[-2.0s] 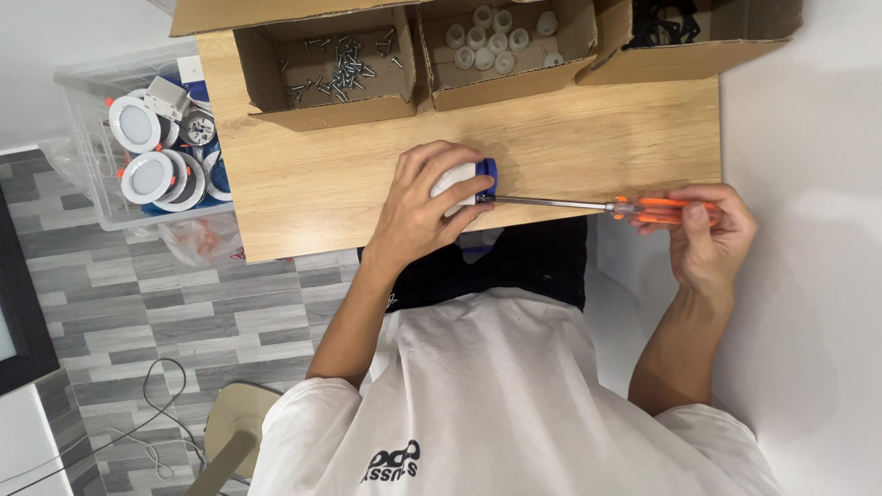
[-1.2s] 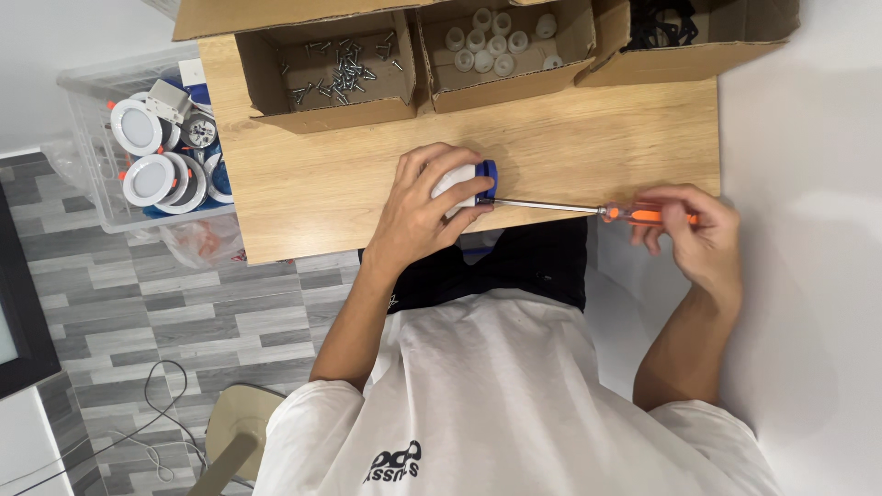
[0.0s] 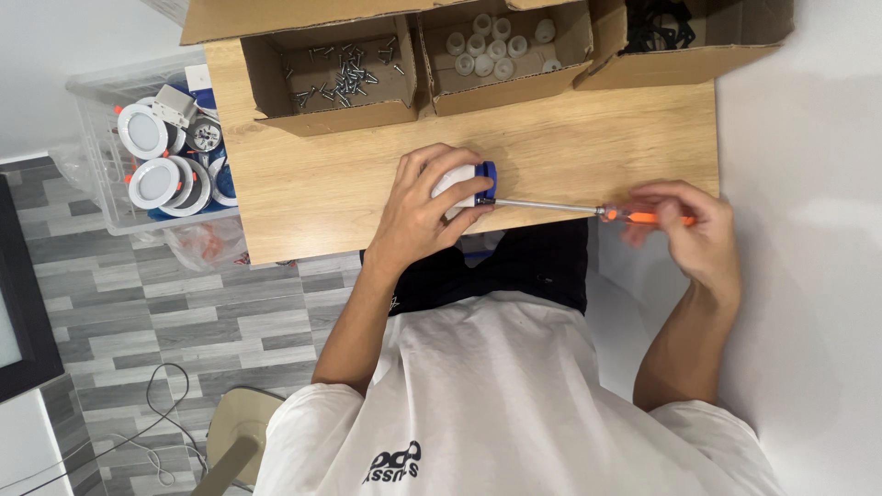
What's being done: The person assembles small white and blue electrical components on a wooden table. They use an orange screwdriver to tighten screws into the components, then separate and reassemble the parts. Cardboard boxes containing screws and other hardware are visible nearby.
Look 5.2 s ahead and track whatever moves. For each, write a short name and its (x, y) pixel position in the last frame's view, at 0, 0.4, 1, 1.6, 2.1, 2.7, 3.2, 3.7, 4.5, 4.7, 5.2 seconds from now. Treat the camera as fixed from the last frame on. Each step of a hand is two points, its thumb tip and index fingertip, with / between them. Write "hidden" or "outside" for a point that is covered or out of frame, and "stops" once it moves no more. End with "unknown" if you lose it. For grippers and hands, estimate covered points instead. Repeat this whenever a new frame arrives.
orange-handled screwdriver: (599, 209) (603, 206) (602, 203) (605, 210) (604, 209) (604, 207) (610, 206) (613, 207) (635, 207) (634, 199) (636, 175)
small silver screw: (485, 201) (485, 201) (485, 201) (485, 201) (485, 201) (485, 201) (485, 201) (485, 202) (425, 144) (358, 91) hidden
left hand: (494, 203)/(488, 185) (494, 203)/(488, 185) (492, 202)/(488, 186) (480, 202)/(487, 185) (475, 200)/(486, 184) (476, 199)/(485, 185) (474, 198)/(483, 186) (478, 198)/(483, 187) (416, 153)/(409, 158) (354, 76)/(342, 87) (495, 210)/(474, 158)
right hand: (659, 194)/(635, 195) (647, 224)/(665, 201) (645, 218)/(661, 198) (645, 223)/(665, 202) (656, 205)/(657, 199) (670, 195)/(654, 197) (660, 221)/(674, 211) (674, 206)/(674, 199) (715, 220)/(718, 209) (710, 213)/(715, 202) (712, 209)/(721, 188)

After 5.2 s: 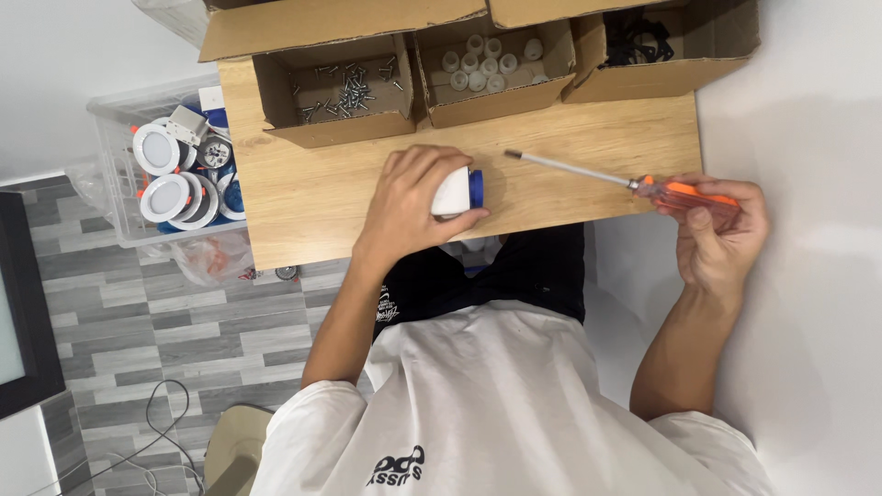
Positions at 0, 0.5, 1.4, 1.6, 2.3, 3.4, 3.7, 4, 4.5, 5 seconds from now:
orange-handled screwdriver: (624, 180) (611, 201) (596, 210) stops
left hand: (489, 212)/(469, 163) (493, 225)/(476, 188) stops
right hand: (696, 210)/(705, 191) (696, 209)/(689, 196) (670, 211)/(667, 203) (663, 202)/(661, 202) (634, 223)/(647, 213) (646, 191)/(628, 200) (640, 215)/(642, 203) (627, 225)/(637, 201) (637, 223)/(652, 206) (639, 220)/(649, 207)

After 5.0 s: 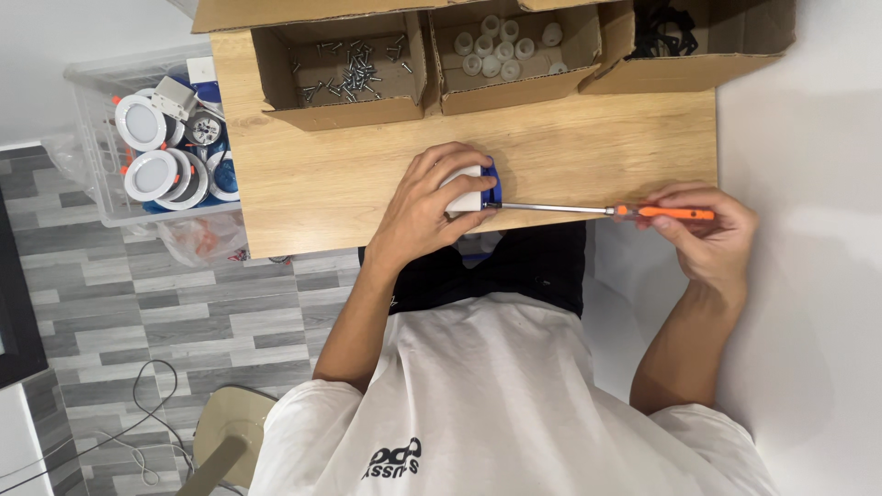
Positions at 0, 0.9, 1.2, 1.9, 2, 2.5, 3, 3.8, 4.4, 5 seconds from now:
orange-handled screwdriver: (606, 211) (605, 208) (608, 210) (609, 209) (609, 211) (608, 210) (621, 211) (618, 164) (588, 156) (585, 157)
blue socket with lid and black terminal block: (491, 185) (491, 185) (491, 185) (490, 185) (490, 186) (488, 187) (490, 189) (502, 190) (494, 193) (479, 200)
small silver screw: (491, 205) (491, 205) (491, 205) (491, 205) (491, 205) (491, 205) (494, 204) (370, 77) hidden hidden
left hand: (496, 210)/(492, 186) (496, 208)/(493, 186) (496, 208)/(491, 186) (484, 205)/(492, 185) (484, 204)/(489, 186) (480, 206)/(487, 189) (495, 201)/(489, 192) (376, 77)/(362, 85) (496, 220)/(510, 173) (495, 233)/(500, 184)
right hand: (654, 219)/(665, 206) (653, 209)/(655, 191) (654, 218)/(664, 199) (656, 219)/(671, 204) (650, 231)/(672, 204) (660, 217)/(664, 203) (680, 226)/(688, 216) (667, 182)/(680, 177) (620, 184)/(636, 171) (619, 188)/(633, 177)

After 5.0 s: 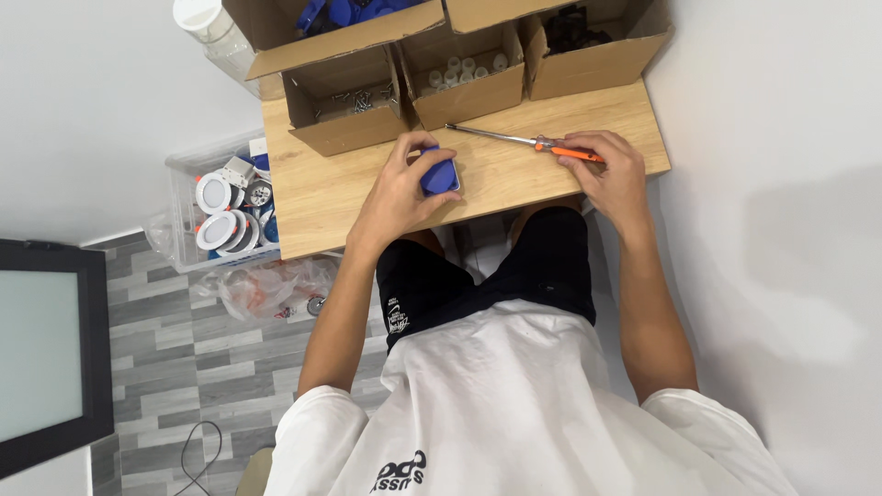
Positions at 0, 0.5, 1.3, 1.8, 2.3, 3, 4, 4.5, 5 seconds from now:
orange-handled screwdriver: (526, 141) (525, 139) (518, 131) (518, 131) (518, 131) (518, 141) (493, 214) (483, 224) (486, 222)
blue socket with lid and black terminal block: (438, 172) (427, 159) (458, 213) (466, 198) (410, 197) (413, 204) (416, 202) (413, 209) (404, 201)
black rubber gasket: hidden hidden (472, 198) (477, 191) (585, 23) hidden hidden hidden hidden
left hand: (457, 200)/(451, 156) (453, 189)/(438, 149) (470, 247)/(453, 196) (477, 219)/(461, 189) (409, 218)/(402, 177) (379, 197)/(415, 184) (393, 193)/(417, 186) (405, 193)/(424, 192) (394, 185)/(412, 184)
right hand: (556, 156)/(564, 146) (554, 155)/(562, 144) (482, 194)/(473, 177) (492, 178)/(483, 182) (622, 20)/(613, 17) (512, 142)/(502, 133) (492, 217)/(467, 215) (479, 227)/(455, 222) (479, 230)/(460, 219)

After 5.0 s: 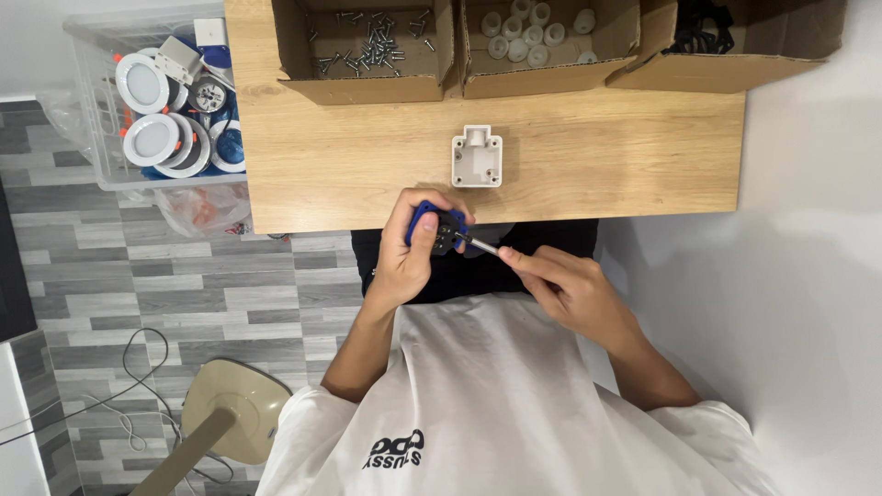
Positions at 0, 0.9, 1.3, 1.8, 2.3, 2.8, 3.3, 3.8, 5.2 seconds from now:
orange-handled screwdriver: (535, 266) (529, 268) (526, 268) (512, 288) (542, 270) (629, 179) (612, 137) stops
blue socket with lid and black terminal block: (440, 230) (435, 229) (442, 225) (443, 230) (423, 223) (438, 220) (463, 231) (473, 226) (501, 237)
left hand: (431, 210)/(452, 205) (430, 213)/(450, 206) (434, 204)/(456, 199) (439, 211)/(463, 207) (408, 208)/(434, 198) (410, 238)/(438, 171) (474, 278)/(457, 197) (477, 263)/(455, 184) (475, 239)/(495, 199)
right hand: (521, 269)/(501, 254) (510, 269)/(490, 254) (514, 266)/(491, 256) (506, 285)/(482, 274) (522, 267)/(497, 250) (606, 176)/(590, 161) (590, 136)/(570, 129) (564, 159)/(564, 139) (536, 251)/(516, 211)

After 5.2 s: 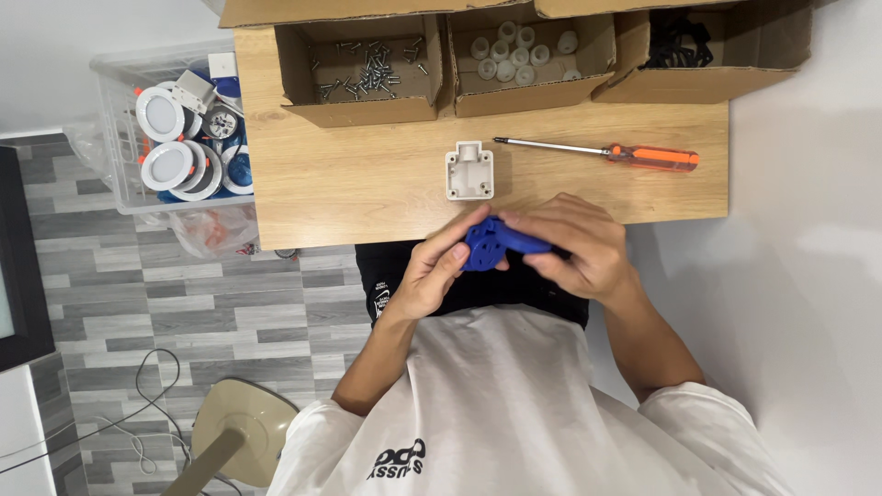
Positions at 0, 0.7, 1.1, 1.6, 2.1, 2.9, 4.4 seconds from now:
blue socket with lid and black terminal block: (491, 244) (480, 240) (471, 238) (479, 237) (477, 234) (487, 233) (478, 242)
left hand: (467, 248)/(486, 209) (466, 248)/(473, 201) (488, 265)/(465, 207) (490, 272)/(464, 199) (479, 263)/(473, 216) (478, 264)/(469, 219) (465, 258)/(462, 220)
right hand: (521, 255)/(502, 218) (479, 260)/(489, 223) (506, 249)/(501, 204) (505, 237)/(502, 213) (503, 237)/(493, 199) (522, 247)/(507, 194) (496, 278)/(494, 215)

